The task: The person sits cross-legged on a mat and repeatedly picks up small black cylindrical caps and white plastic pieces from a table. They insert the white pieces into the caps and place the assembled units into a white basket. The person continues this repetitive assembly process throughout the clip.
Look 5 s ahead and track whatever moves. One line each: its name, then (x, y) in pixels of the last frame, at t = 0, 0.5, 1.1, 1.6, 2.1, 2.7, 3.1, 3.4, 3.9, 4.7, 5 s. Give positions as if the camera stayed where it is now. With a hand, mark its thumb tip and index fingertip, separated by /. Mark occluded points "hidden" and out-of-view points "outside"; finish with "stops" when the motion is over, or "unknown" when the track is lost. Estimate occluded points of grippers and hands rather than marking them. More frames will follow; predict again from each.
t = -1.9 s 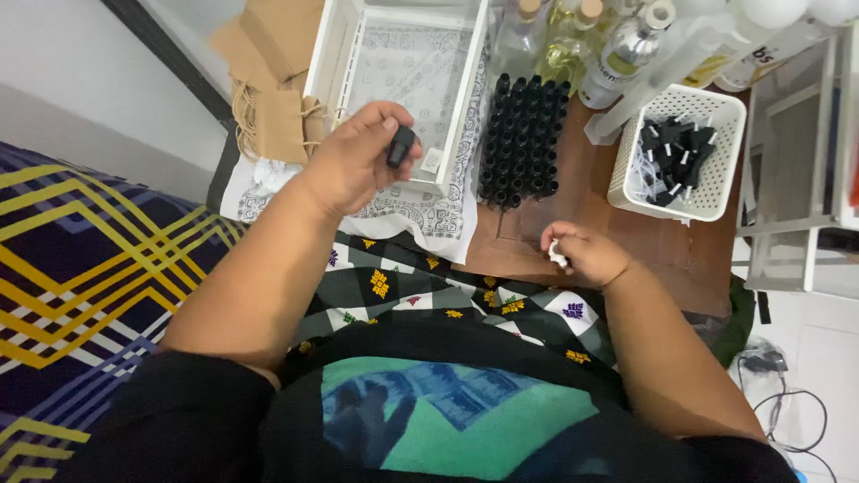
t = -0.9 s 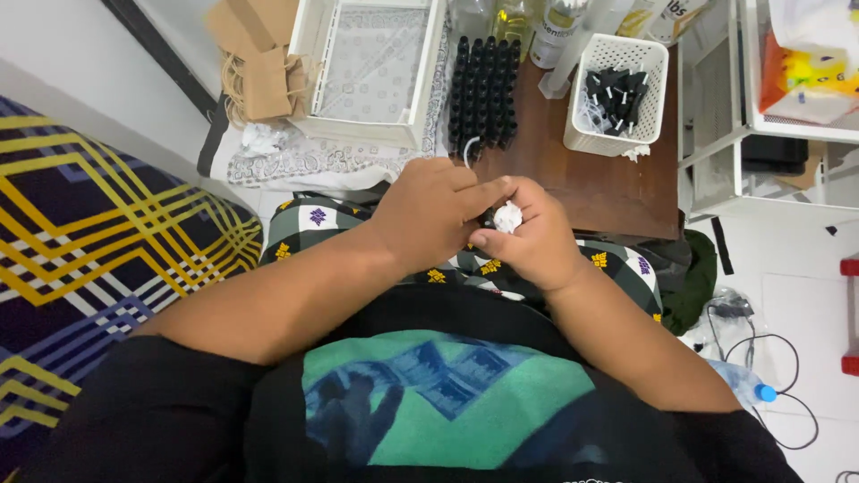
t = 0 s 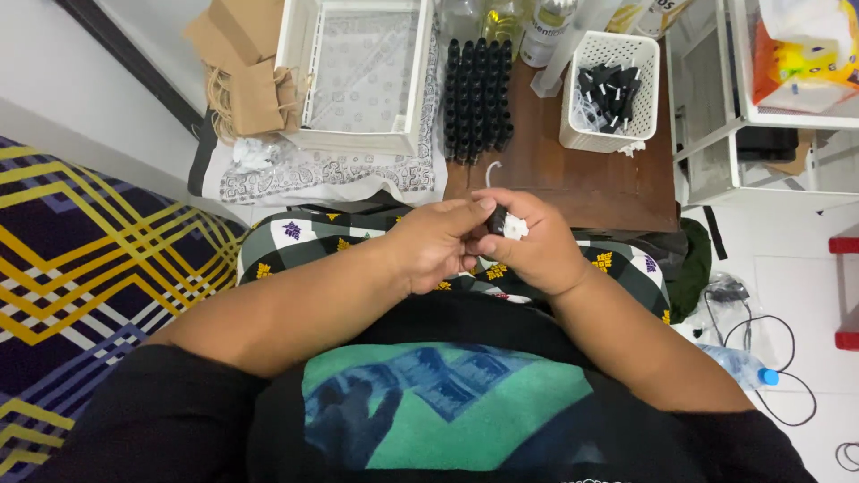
black spray pump head: (497, 219) (478, 214) (479, 216) (472, 216) (466, 221) (460, 233) (452, 223) (466, 222) (468, 228) (471, 239) (471, 245)
crumpled white tissue: (515, 227) (498, 224) (496, 225) (488, 225) (481, 229) (498, 203) (501, 192) (492, 186) (477, 200) (507, 199) (532, 184)
thin translucent dip tube: (490, 172) (468, 173) (470, 170) (466, 171) (479, 154) (511, 166) (490, 159) (507, 158) (503, 160) (532, 175) (516, 203)
left hand: (496, 201)/(497, 216) (478, 196)/(476, 213) (477, 197)/(477, 212) (471, 201)/(468, 216) (472, 199)/(473, 205) (469, 215)/(483, 217) (458, 207)/(477, 210) (472, 205)/(482, 216) (477, 211)/(476, 225) (489, 221)/(488, 234) (487, 229)/(489, 240)
right hand: (468, 248)/(477, 195) (453, 231)/(456, 201) (448, 231)/(454, 200) (442, 229)/(443, 209) (446, 240)/(452, 185) (507, 181)/(497, 173) (500, 203)/(501, 183) (492, 191)/(496, 179) (483, 205)/(479, 194) (502, 200)/(496, 195) (532, 185)/(529, 184)

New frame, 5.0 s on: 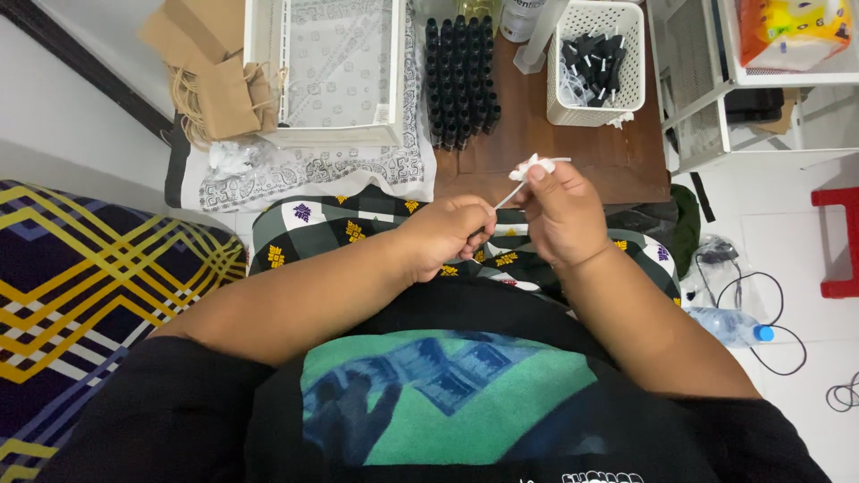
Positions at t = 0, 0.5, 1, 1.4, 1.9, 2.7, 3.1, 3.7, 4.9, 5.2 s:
black spray pump head: (474, 236) (472, 239) hidden hidden hidden (504, 219) (516, 219) (523, 224) (511, 228) (500, 219)
crumpled white tissue: (532, 168) (613, 127) (499, 192) (536, 181) (580, 160) (525, 222) (529, 225) (534, 232) (525, 234) (532, 227)
thin translucent dip tube: (517, 189) (526, 184) (518, 150) (546, 165) (536, 196) (512, 147) (509, 168) (512, 179) (508, 176) (510, 161)
left hand: (489, 218)/(493, 229) (486, 225)/(489, 237) (486, 212)/(487, 221) (495, 224)/(500, 234) (497, 232)/(504, 241) (510, 201)/(517, 200) (514, 203)/(506, 215) (520, 225)/(505, 225) (511, 217)/(504, 220) (504, 205)/(510, 209)
right hand: (532, 169)/(528, 168) (617, 124)/(609, 137) (495, 193)/(483, 191) (525, 180)/(520, 179) (570, 157)/(565, 157) (489, 244)/(495, 185) (492, 234)/(496, 210) (500, 239)/(501, 215) (487, 244)/(492, 221) (516, 233)/(515, 181)

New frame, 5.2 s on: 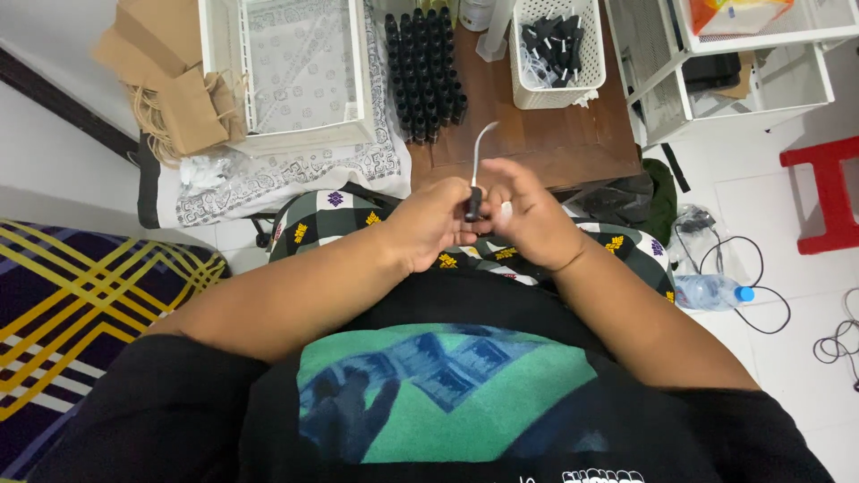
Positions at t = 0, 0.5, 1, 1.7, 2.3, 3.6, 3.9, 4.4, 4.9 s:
black spray pump head: (474, 204) (468, 211) (480, 227) hidden hidden (453, 148) (455, 153) (459, 176) (452, 186)
crumpled white tissue: (506, 208) (503, 178) (501, 192) (547, 173) (501, 197) (555, 64) (503, 105) (472, 161) (473, 181)
thin translucent dip tube: (478, 145) (516, 150) (515, 156) (524, 191) (530, 155) hidden hidden hidden hidden
left hand: (476, 189)/(483, 193) (476, 197)/(487, 200) (489, 208)/(494, 213) (494, 219)/(505, 222) (490, 202)/(497, 214) (462, 150)/(449, 151) (461, 156)/(456, 155) (456, 174)/(461, 175) (446, 171)/(461, 194)
right hand: (490, 216)/(485, 164) (505, 184)/(511, 169) (499, 189)/(488, 183) (550, 160)/(546, 160) (502, 179)/(493, 184) (546, 65)/(559, 64) (507, 107)/(491, 93) (476, 165)/(458, 147) (471, 193)/(466, 173)

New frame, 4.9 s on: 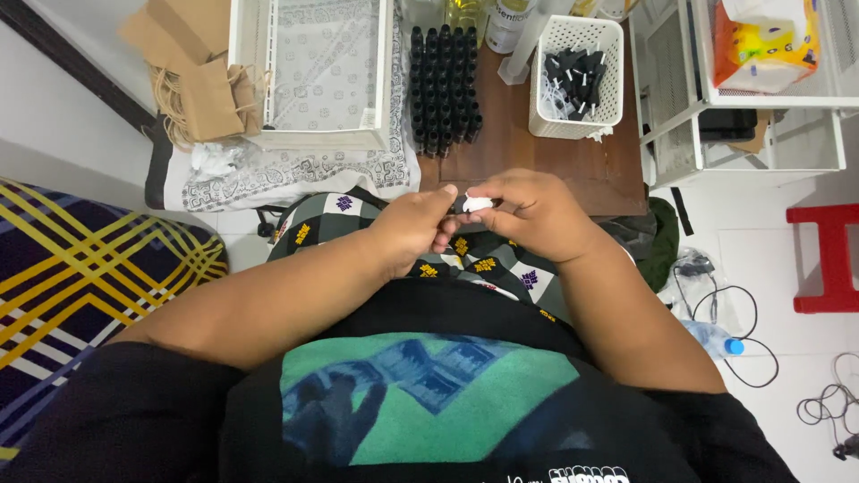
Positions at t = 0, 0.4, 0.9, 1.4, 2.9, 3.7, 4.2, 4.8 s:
black spray pump head: (456, 205) (456, 211) (467, 216) (473, 206) (433, 206) (411, 217) (404, 216) (394, 215)
crumpled white tissue: (478, 204) (476, 210) (482, 210) (489, 199) (458, 197) (435, 204) (428, 204) (419, 201)
left hand: (453, 189)/(465, 213) (454, 189)/(460, 228) (465, 200)/(471, 225) (473, 196)/(469, 199) (439, 209)/(431, 193) (417, 224)/(409, 202) (406, 222)/(402, 199) (395, 222)/(392, 204)
right hand: (474, 215)/(472, 195) (472, 218)/(464, 201) (475, 218)/(473, 217) (484, 204)/(488, 211) (455, 201)/(456, 210) (428, 210)/(432, 219) (426, 208)/(427, 219) (413, 204)/(417, 215)

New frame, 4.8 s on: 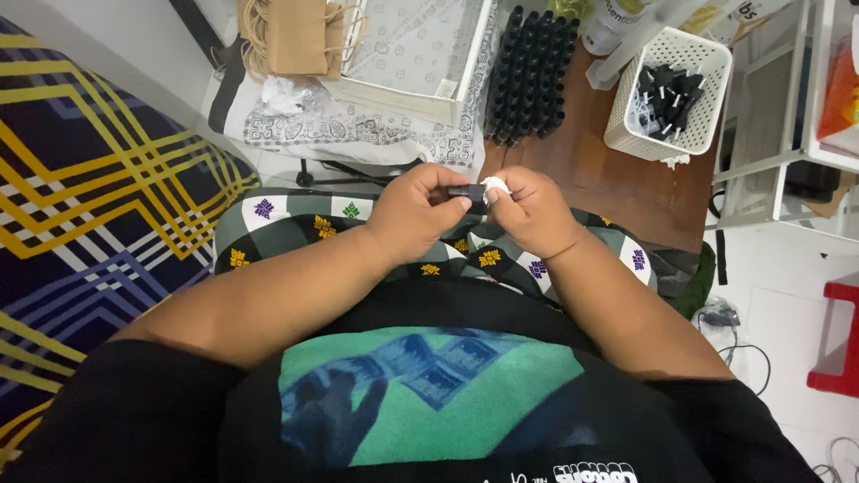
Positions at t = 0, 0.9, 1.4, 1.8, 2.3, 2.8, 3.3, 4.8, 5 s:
black spray pump head: (467, 193) (466, 186) (466, 183) (468, 184) (474, 185) (475, 185) (465, 188) (489, 186) (500, 186)
crumpled white tissue: (495, 185) (497, 180) (497, 177) (497, 177) (499, 179) (500, 179) (503, 176) (513, 189) (506, 198)
left hand: (468, 200)/(467, 182) (469, 197)/(467, 169) (472, 190)/(470, 170) (472, 194)/(464, 176) (471, 181)/(464, 177) (471, 176)/(472, 185) (467, 197)/(468, 174) (489, 181)/(487, 173) (496, 179)/(492, 171)
right hand: (489, 187)/(489, 199) (492, 182)/(491, 194) (491, 178)/(493, 190) (491, 183)/(493, 193) (495, 182)/(494, 193) (495, 181)/(492, 193) (501, 177)/(497, 187) (502, 194)/(497, 182) (509, 189)/(501, 191)

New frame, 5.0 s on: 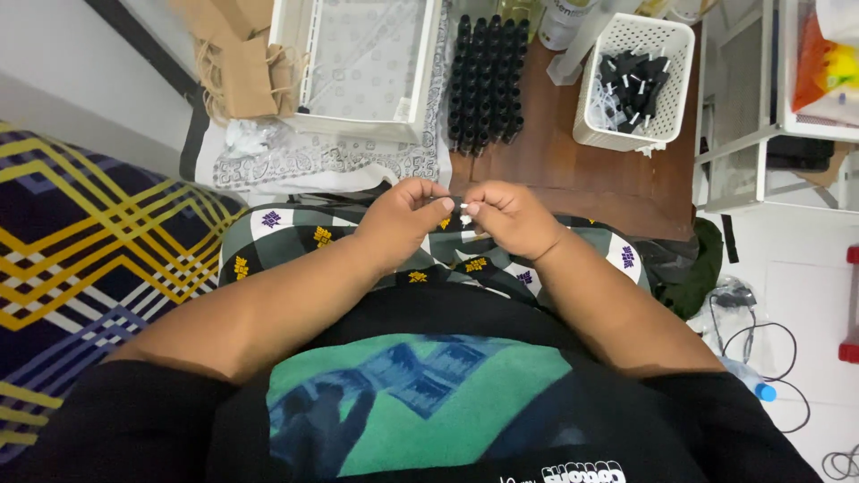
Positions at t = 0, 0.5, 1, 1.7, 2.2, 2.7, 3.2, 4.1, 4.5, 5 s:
black spray pump head: (456, 205) (659, 123) (666, 96) hidden hidden hidden hidden hidden hidden hidden
crumpled white tissue: (467, 215) (637, 138) (663, 129) (543, 187) (545, 189) (544, 185) (537, 171) (421, 270) (502, 259) (480, 258)
black spray pump head: hidden (310, 103) (310, 103) hidden hidden (354, 88) (336, 31) (318, 138) (305, 209) (373, 262)
small clear plastic cap: hidden hidden hidden hidden hidden (363, 83) (341, 16) hidden hidden (423, 265)
left hand: (446, 202)/(444, 193) (460, 190)/(465, 186) (420, 159)/(421, 151) (321, 78)/(330, 74) (367, 127)/(342, 120) (345, 98)/(342, 105) (322, 35)/(348, 51) (385, 297)/(374, 286) (357, 252)/(343, 216) (440, 275)/(406, 256)
right hand: (469, 205)/(462, 209) (642, 137)/(637, 142) (661, 119)/(666, 121) (540, 174)/(544, 188) (545, 179)/(546, 189) (545, 176)/(547, 188) (533, 169)/(548, 186) (382, 282)/(405, 282) (508, 264)/(481, 234) (482, 229)/(458, 253)

